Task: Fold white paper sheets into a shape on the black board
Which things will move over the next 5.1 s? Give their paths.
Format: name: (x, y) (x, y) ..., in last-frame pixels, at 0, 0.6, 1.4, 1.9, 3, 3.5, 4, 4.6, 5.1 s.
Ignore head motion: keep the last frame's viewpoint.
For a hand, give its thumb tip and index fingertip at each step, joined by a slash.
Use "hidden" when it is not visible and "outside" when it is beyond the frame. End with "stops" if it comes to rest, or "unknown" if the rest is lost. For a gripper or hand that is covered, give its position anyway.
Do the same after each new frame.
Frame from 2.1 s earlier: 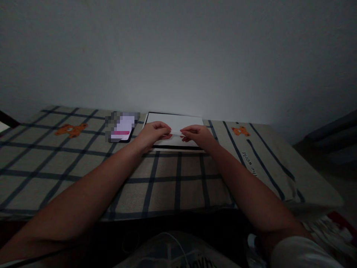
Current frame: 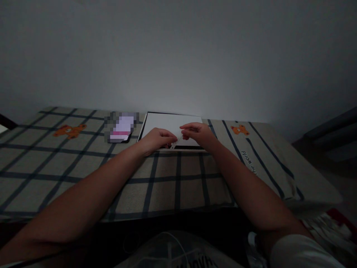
left hand: (177, 140)/(177, 141) (177, 135)/(175, 136) (176, 131)/(175, 132) (177, 134)/(177, 134) (179, 136)/(177, 137) (176, 132)/(176, 133) (177, 135)/(177, 134) (178, 136)/(177, 137) (176, 133)/(175, 137)
right hand: (181, 133)/(179, 129) (179, 135)/(180, 137) (179, 140)/(176, 140) (178, 134)/(178, 136) (181, 132)/(181, 133) (178, 137)/(178, 138) (178, 134)/(179, 136) (179, 137)/(181, 138) (175, 137)/(178, 141)

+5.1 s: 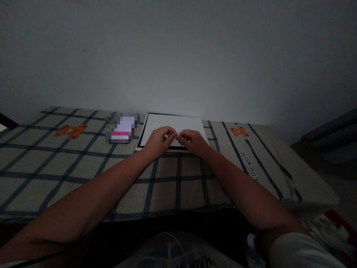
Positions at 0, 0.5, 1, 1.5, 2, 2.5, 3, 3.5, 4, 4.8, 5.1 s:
small folded white paper: (178, 136) (177, 136) (200, 126) (210, 126) (207, 125) hidden hidden hidden hidden hidden hidden
large white lined paper sheet: (174, 129) (174, 129) (174, 129) (174, 129) (172, 128) (175, 126) (176, 122) (179, 130) (182, 131) (179, 151) (182, 146)
left hand: (177, 134)/(176, 138) (176, 133)/(176, 137) (177, 143)/(178, 137) (178, 150)/(179, 142) (176, 141)/(176, 142) (169, 129)/(168, 131) (168, 124)/(146, 100) (178, 133)/(164, 109) (164, 119)/(164, 117) (171, 127)/(167, 130) (169, 125)/(169, 126)
right hand: (176, 138)/(179, 142) (177, 137)/(178, 138) (201, 121)/(200, 123) (212, 125)/(211, 128) (187, 142)/(188, 142) (196, 125)/(195, 125) (202, 117)/(200, 119) (191, 125)/(189, 126) (205, 114)/(199, 117) (189, 128)/(190, 129) (194, 124)/(194, 128)

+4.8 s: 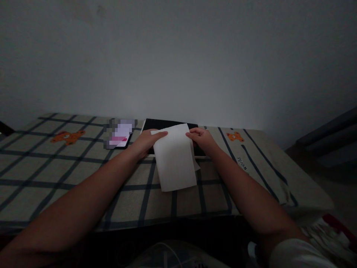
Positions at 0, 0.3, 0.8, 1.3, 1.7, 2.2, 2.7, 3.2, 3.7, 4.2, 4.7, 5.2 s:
large white lined paper sheet: (176, 157) (179, 152) (178, 151) (178, 151) (177, 152) (178, 151) (178, 149) (179, 149) (177, 149) (179, 149) (179, 144) (179, 144)
left hand: (168, 133)/(165, 136) (166, 131)/(166, 132) (166, 132)/(165, 134) (166, 133)/(166, 134) (166, 133)/(165, 135) (167, 133)/(166, 134) (165, 129)/(164, 132) (161, 127)/(161, 130) (160, 127)/(160, 126) (159, 126)/(161, 126) (166, 133)/(167, 136) (166, 135)/(167, 137)
right hand: (186, 134)/(187, 135) (190, 130)/(190, 133) (190, 129)/(193, 138) (190, 130)/(189, 131) (189, 132)/(188, 133) (189, 130)/(188, 132) (190, 130)/(189, 131) (189, 131)/(189, 132) (189, 131)/(188, 132) (190, 130)/(190, 132) (193, 128)/(193, 130) (195, 127)/(194, 129)

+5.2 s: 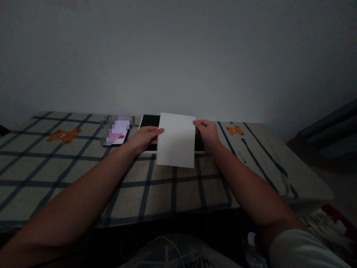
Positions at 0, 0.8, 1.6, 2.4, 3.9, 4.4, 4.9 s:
large white lined paper sheet: (177, 140) (171, 130) (173, 125) (172, 120) (176, 116) (177, 116) (174, 113)
left hand: (164, 130)/(164, 133) (158, 124)/(157, 127) (160, 126)/(159, 128) (158, 126)/(157, 127) (161, 130)/(160, 131) (161, 129)/(161, 130) (159, 129)/(158, 129)
right hand: (193, 122)/(193, 124) (187, 128)/(186, 131) (190, 125)/(190, 129) (189, 123)/(190, 128) (192, 124)/(192, 126) (193, 123)/(193, 125) (190, 124)/(191, 127)

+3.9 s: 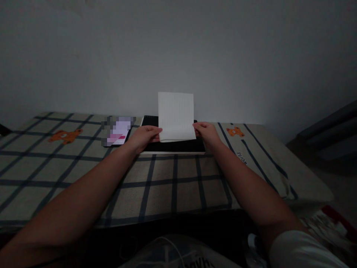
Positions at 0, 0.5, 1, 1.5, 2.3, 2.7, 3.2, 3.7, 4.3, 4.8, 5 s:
large white lined paper sheet: (177, 117) (178, 117) (175, 114) (178, 111) (173, 121) (176, 132) (175, 136) (175, 139) (176, 144) (175, 147) (176, 148)
right hand: (193, 125)/(193, 127) (193, 124)/(193, 126) (190, 125)/(192, 128) (192, 125)/(193, 126) (189, 126)/(190, 131) (189, 128)/(191, 130) (188, 130)/(189, 132) (189, 127)/(190, 129) (189, 129)/(190, 130) stops

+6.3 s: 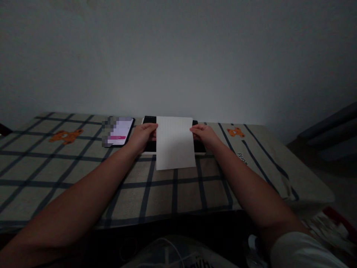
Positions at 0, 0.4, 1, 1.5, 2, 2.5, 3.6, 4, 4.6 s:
large white lined paper sheet: (175, 142) (175, 135) (175, 130) (176, 124) (176, 120) (177, 116) (173, 122) (175, 128) (174, 139)

